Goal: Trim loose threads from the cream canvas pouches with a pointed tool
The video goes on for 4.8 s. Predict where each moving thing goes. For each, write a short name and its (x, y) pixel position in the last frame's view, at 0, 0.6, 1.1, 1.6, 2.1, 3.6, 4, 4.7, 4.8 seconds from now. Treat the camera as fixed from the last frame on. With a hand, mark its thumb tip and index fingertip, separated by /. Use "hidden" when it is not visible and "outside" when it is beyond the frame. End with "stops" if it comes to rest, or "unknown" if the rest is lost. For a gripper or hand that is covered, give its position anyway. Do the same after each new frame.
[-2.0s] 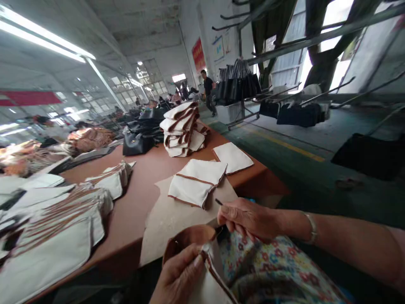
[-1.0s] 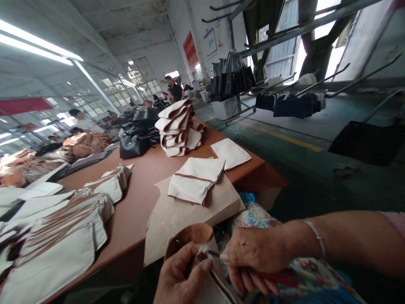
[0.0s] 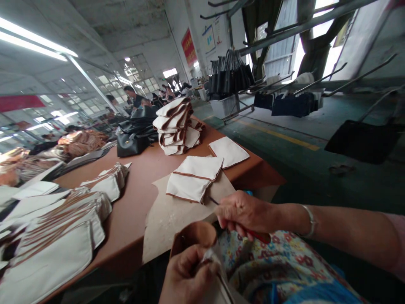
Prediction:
pointed tool with red handle: (239, 221) hidden hidden (234, 210) (224, 217) (211, 231) (215, 230) (220, 230) (220, 227)
cream canvas pouch with brown trim: (209, 275) (214, 281) (215, 283) (211, 280) (201, 276) (200, 282) (206, 281) stops
right hand: (216, 213)/(224, 227) (219, 266)/(221, 262) (214, 264)/(216, 253) (222, 212)/(227, 214) (210, 260)/(207, 230) (209, 267)/(199, 259) (210, 259)/(210, 254) (213, 258)/(204, 257) (212, 256)/(203, 257)

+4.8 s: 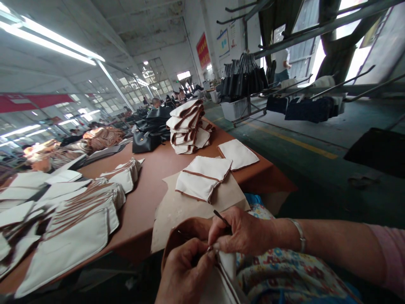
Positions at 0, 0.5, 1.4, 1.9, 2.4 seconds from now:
pointed tool with red handle: (227, 223) (236, 239) (229, 223) (233, 219) (231, 222)
cream canvas pouch with brown trim: (214, 272) (212, 275) (224, 270) (224, 269) (221, 269)
left hand: (217, 249)/(214, 263) (208, 245)/(212, 260) (222, 251)/(216, 269) (222, 253)/(215, 264) (212, 241)/(217, 266)
right hand: (218, 248)/(210, 248) (222, 256)/(222, 260) (221, 250)/(229, 247) (222, 232)/(227, 247) (220, 242)/(230, 247)

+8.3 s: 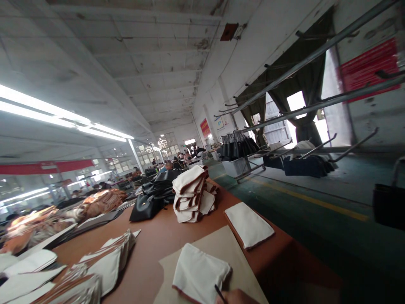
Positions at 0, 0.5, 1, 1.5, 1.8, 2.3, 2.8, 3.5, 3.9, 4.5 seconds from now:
pointed tool with red handle: (221, 296) outside outside outside outside outside outside hidden hidden hidden

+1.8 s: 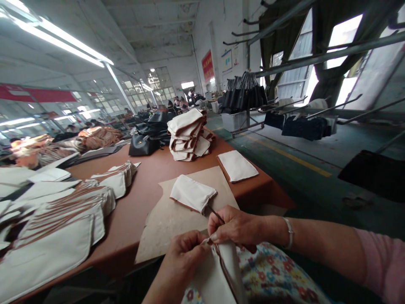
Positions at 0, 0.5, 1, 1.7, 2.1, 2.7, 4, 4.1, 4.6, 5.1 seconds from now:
pointed tool with red handle: (229, 227) (235, 233) (233, 228) hidden hidden hidden (234, 228) (234, 228) (233, 232) (238, 231)
cream canvas pouch with brown trim: (216, 274) (216, 273) (222, 276) (224, 286) (230, 289) (229, 296) (231, 276) (230, 275) (236, 282) (239, 287)
left hand: (212, 245)/(209, 254) (216, 248)/(212, 256) (216, 242)/(210, 257) (224, 247)/(216, 271) (217, 244)/(217, 253) (223, 256)/(237, 261) (215, 253)/(217, 262) (212, 254)/(215, 260) (214, 263)/(217, 269) (231, 257)/(227, 275)
right hand: (216, 242)/(211, 239) (216, 237)/(212, 237) (219, 246)/(214, 242) (230, 253)/(224, 259) (234, 252)/(227, 259) (230, 263)/(226, 265) (211, 236)/(222, 247) (212, 246)/(224, 250) (227, 271)/(228, 263) (232, 271)/(233, 268)

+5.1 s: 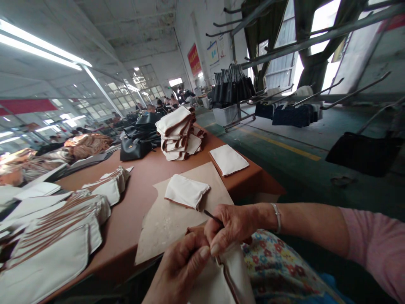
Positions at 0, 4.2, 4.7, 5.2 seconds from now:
pointed tool with red handle: (222, 224) (207, 218) (211, 216) (216, 215)
cream canvas pouch with brown trim: (221, 274) (202, 251) (204, 266) (220, 261)
left hand: (213, 248)/(210, 265) (196, 239)/(195, 246) (196, 243)/(197, 252) (213, 258)/(212, 273)
right hand: (214, 261)/(218, 258) (194, 233)/(199, 232) (206, 246)/(205, 247) (202, 224)/(204, 228)

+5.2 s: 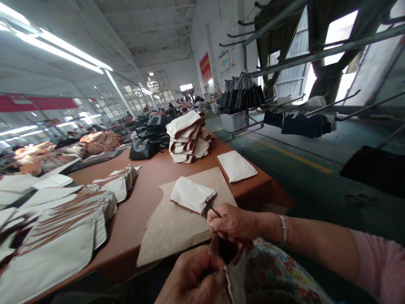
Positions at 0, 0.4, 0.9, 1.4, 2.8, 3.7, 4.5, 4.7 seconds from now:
pointed tool with red handle: (225, 221) (231, 231) (234, 233) (236, 235) (255, 238) (228, 253) (233, 230) (232, 226)
cream canvas pouch with brown trim: (230, 272) (216, 272) (218, 275) (223, 277) (234, 280) (228, 278) (225, 278) (221, 275)
left hand: (226, 268)/(222, 284) (211, 248)/(211, 259) (212, 252)/(212, 259) (220, 256)/(218, 267) (227, 258)/(221, 277) (216, 248)/(218, 260) (219, 248)/(219, 265) (209, 249)/(214, 260)
right hand: (211, 229)/(213, 234) (221, 247)/(217, 243) (222, 253)/(217, 255) (220, 251)/(218, 253) (228, 231)/(246, 256) (243, 285)/(249, 281) (218, 255)/(217, 246) (221, 254)/(220, 251)

